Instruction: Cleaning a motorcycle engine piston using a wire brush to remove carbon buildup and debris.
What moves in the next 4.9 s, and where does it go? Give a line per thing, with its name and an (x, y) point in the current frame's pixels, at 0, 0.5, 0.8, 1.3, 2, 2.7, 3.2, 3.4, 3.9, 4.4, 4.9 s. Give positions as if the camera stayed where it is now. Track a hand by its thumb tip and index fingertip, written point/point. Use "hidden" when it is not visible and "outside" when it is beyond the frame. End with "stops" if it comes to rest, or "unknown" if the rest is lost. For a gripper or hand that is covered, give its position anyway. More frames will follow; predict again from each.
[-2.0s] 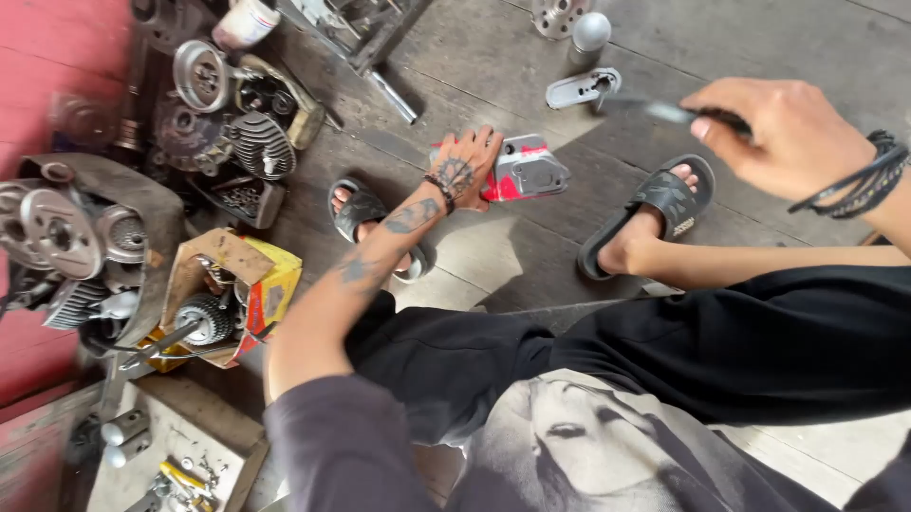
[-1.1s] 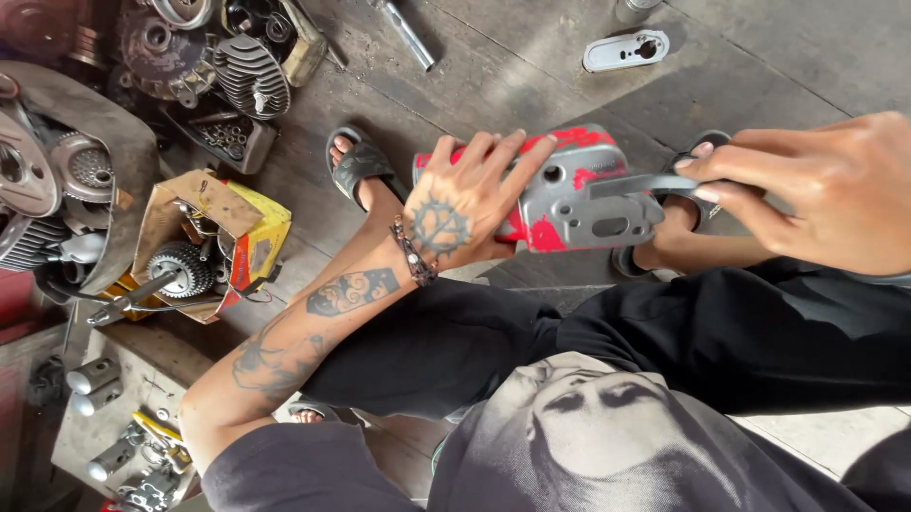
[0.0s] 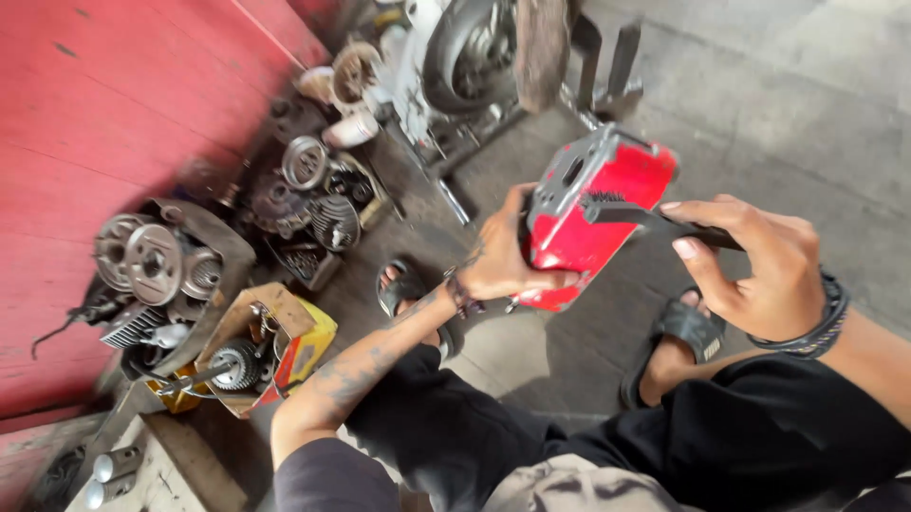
red and grey metal housing: (595, 213) (531, 215) (529, 215) (447, 230) (481, 270) (479, 258) (485, 257) (483, 258) (504, 261) (492, 276) (486, 261)
black-handled wire brush: (669, 223) (670, 206) (630, 227) (637, 260) (616, 257) (613, 243) (625, 241) (622, 239) (625, 250) (639, 260) (628, 249)
left hand: (570, 279)/(540, 187) (477, 219)/(538, 186) (499, 239)/(523, 212) (412, 282)/(451, 190) (458, 307)/(496, 208) (483, 324)/(504, 228) (502, 316)/(511, 224) (500, 312)/(511, 223) (521, 321)/(524, 236) (505, 292)/(497, 219) (487, 292)/(489, 207)
right hand: (684, 238)/(680, 211) (681, 225)/(676, 192) (656, 255)/(630, 225) (663, 275)/(646, 260) (624, 270)/(646, 287) (624, 248)/(640, 254) (643, 253)/(638, 245) (639, 252)/(637, 246) (634, 262)/(635, 267) (652, 270)/(643, 286) (649, 264)/(638, 253)

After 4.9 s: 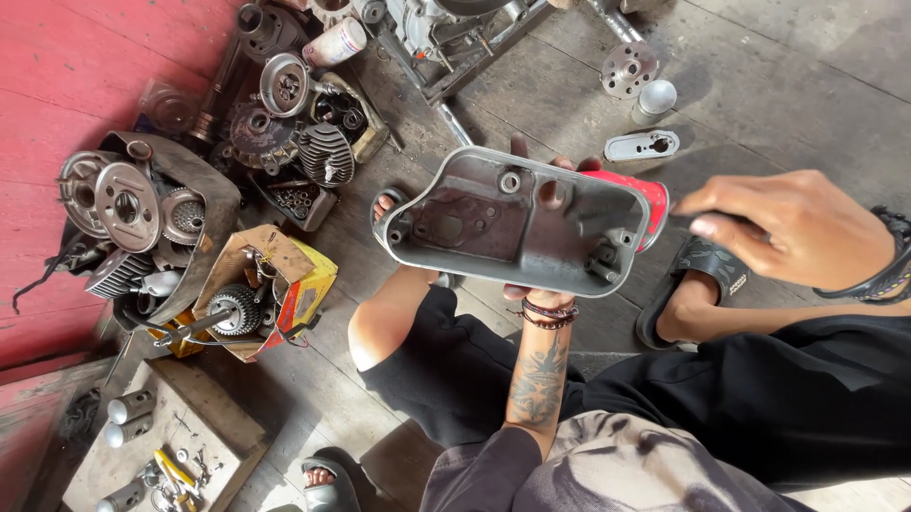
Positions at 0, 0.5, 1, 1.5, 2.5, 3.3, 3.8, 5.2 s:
red and grey metal housing: (521, 223) (515, 227) (507, 213) (490, 228) (509, 217) (533, 167) (517, 149) (514, 158)
black-handled wire brush: (680, 210) (694, 206) (718, 211) (682, 218) (704, 223) (775, 135) (738, 143) (802, 159)
left hand: (522, 257)/(525, 165) (500, 271)/(518, 163) (489, 287)/(515, 174) (470, 299)/(496, 175) (487, 285)/(514, 176) (547, 184)/(511, 193) (539, 171)/(487, 180) (617, 184)/(607, 157)
right hand: (705, 227)/(693, 214) (714, 220)/(703, 204) (756, 217)/(740, 206) (718, 230)/(705, 216) (742, 211)/(724, 212) (799, 134)/(791, 122) (777, 146)/(768, 133) (827, 173)/(816, 149)

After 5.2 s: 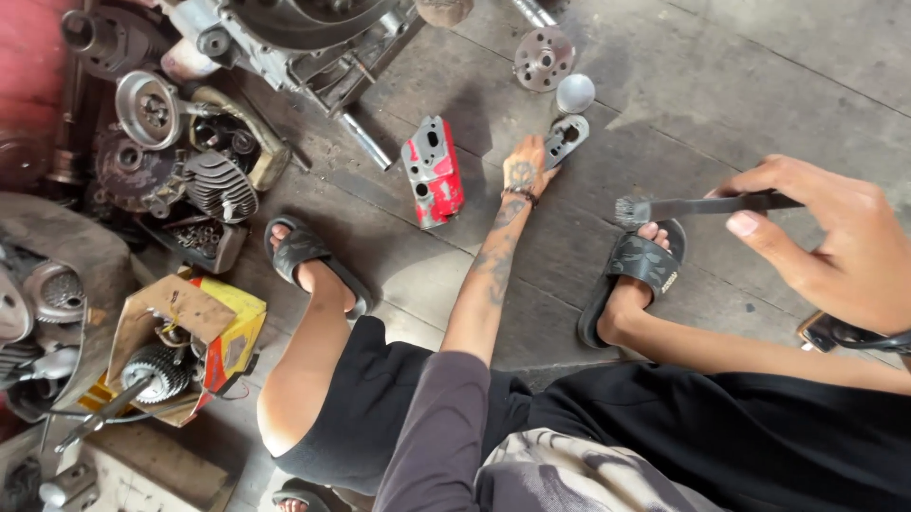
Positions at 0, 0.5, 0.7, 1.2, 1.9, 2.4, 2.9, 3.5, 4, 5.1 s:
black-handled wire brush: (715, 205) (706, 208) (713, 200) (774, 177) (597, 178) (539, 249) (576, 268) (604, 254) (620, 254) (645, 264)
oval silver metal plate with holes: (561, 142) (429, 159) (430, 157) (422, 171) stops
silver engine piston: (574, 97) (574, 97) (574, 97) (574, 97) (527, 215) (447, 264) (485, 285) (485, 286) (488, 301) (497, 302)
left hand: (554, 170)/(541, 143) (459, 168)/(413, 167) (467, 160)/(410, 160) (589, 119)/(603, 100) (506, 212)/(503, 160) (379, 228)/(441, 174) (449, 258)/(480, 190) (510, 342)/(444, 190) (528, 320)/(495, 257) (507, 276)/(526, 262)
right hand: (740, 223)/(729, 194) (721, 228)/(716, 203) (731, 223)/(725, 196) (787, 198)/(779, 174) (576, 258)/(583, 179) (560, 251)/(563, 248) (558, 276)/(598, 256) (576, 261)/(655, 224) (575, 267)/(661, 239) (600, 276)/(685, 248)

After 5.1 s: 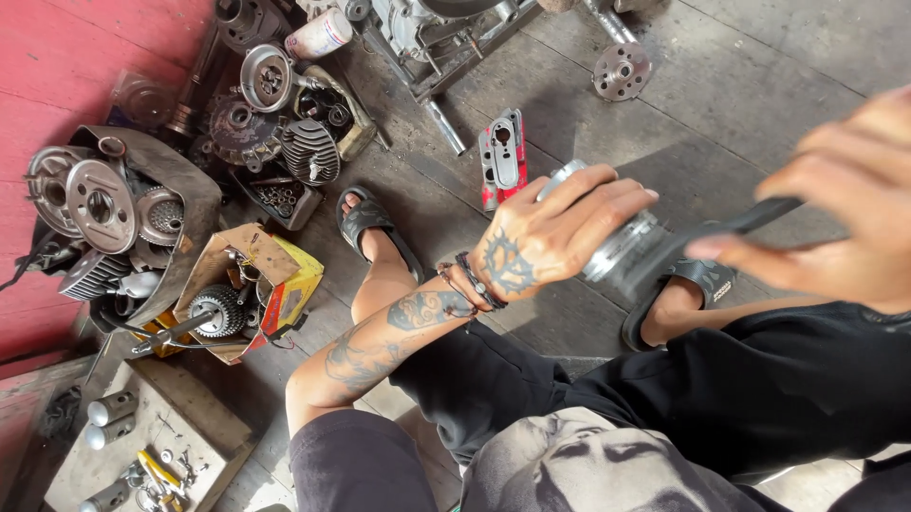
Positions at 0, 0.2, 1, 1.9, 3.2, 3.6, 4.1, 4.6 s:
black-handled wire brush: (740, 223) (789, 165) (764, 173) (713, 214) (717, 215) (703, 238) (707, 233) (706, 228)
silver engine piston: (605, 230) (591, 215) (582, 212) (601, 237) (602, 238) (601, 243) (593, 234) (593, 234)
left hand: (614, 212)/(650, 184) (599, 199)/(634, 167) (579, 177)/(627, 140) (594, 260)/(631, 180) (595, 285)/(615, 195) (608, 289)/(613, 201) (590, 259)/(600, 190) (591, 260)/(600, 188)
right hand: (693, 233)/(783, 210) (762, 160)/(838, 150) (732, 173)/(820, 155) (653, 232)/(734, 202) (685, 224)/(763, 198) (655, 264)/(725, 230) (666, 243)/(731, 229) (657, 233)/(729, 222)

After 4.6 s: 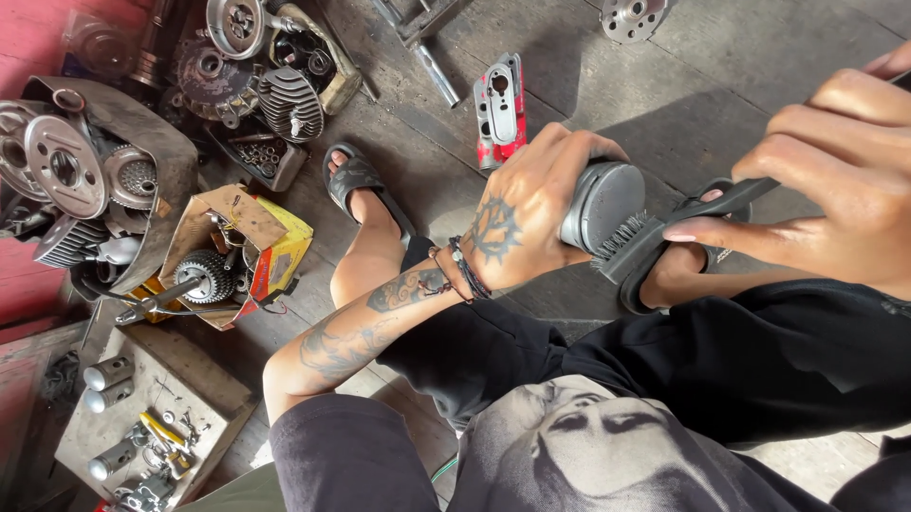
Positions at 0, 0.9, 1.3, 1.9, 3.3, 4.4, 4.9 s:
black-handled wire brush: (729, 202) (732, 205) (763, 181) (711, 182) (696, 196) (709, 191) (718, 172)
silver engine piston: (602, 208) (574, 248) (591, 269) (592, 239) (582, 226) (578, 227) (586, 251)
left hand: (597, 235)/(614, 158) (575, 290)/(604, 214) (593, 290)/(620, 236) (594, 256)/(616, 197) (571, 219)/(598, 176) (584, 234)/(597, 183) (594, 266)/(611, 209)
right hand: (673, 207)/(756, 195) (684, 227)/(759, 196) (724, 203)/(797, 159) (656, 206)/(731, 176) (618, 233)/(704, 197) (654, 213)/(724, 193) (671, 189)/(748, 182)

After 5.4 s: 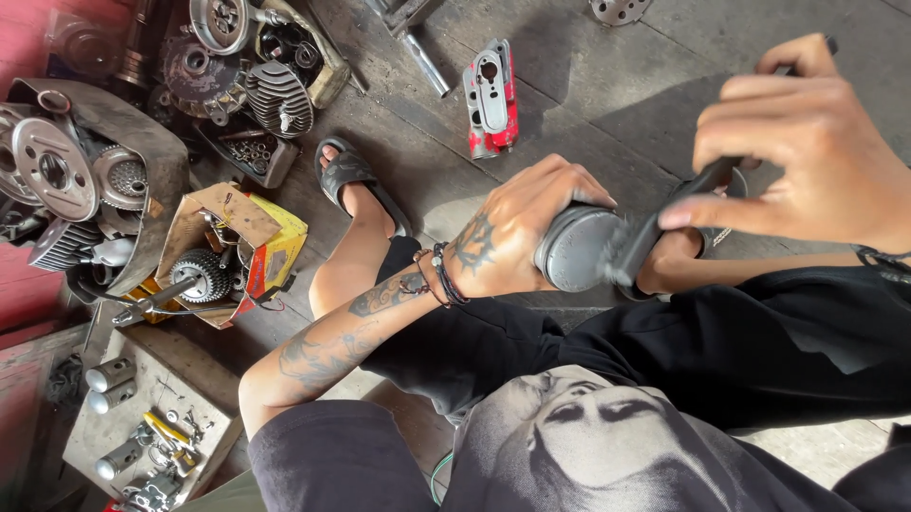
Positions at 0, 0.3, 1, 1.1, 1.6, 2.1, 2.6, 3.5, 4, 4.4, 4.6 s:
black-handled wire brush: (707, 176) (703, 169) (694, 218) (682, 239) (681, 194) (749, 185) (710, 228) (690, 207) (692, 225) (700, 245) (717, 225)
silver engine piston: (579, 247) (586, 245) (572, 260) (577, 264) (581, 208) (633, 216) (619, 238) (591, 228) (593, 230) (600, 240) (612, 248)
left hand: (589, 255)/(604, 210) (567, 299)/(605, 208) (574, 291)/(595, 214) (573, 301)/(596, 221) (583, 251)/(600, 150) (604, 230)/(662, 126) (574, 207)/(649, 175) (540, 191)/(609, 156) (543, 188)/(616, 167) (548, 180)/(643, 160) (571, 185)/(647, 168)
right hand: (663, 218)/(728, 192) (657, 200)/(721, 173) (731, 218)/(716, 201) (717, 243)/(697, 228) (724, 186)/(698, 179) (771, 181)/(790, 172) (726, 230)/(736, 219) (668, 217)/(701, 213) (661, 241)/(694, 230) (669, 269)/(703, 247) (696, 246)/(726, 222)

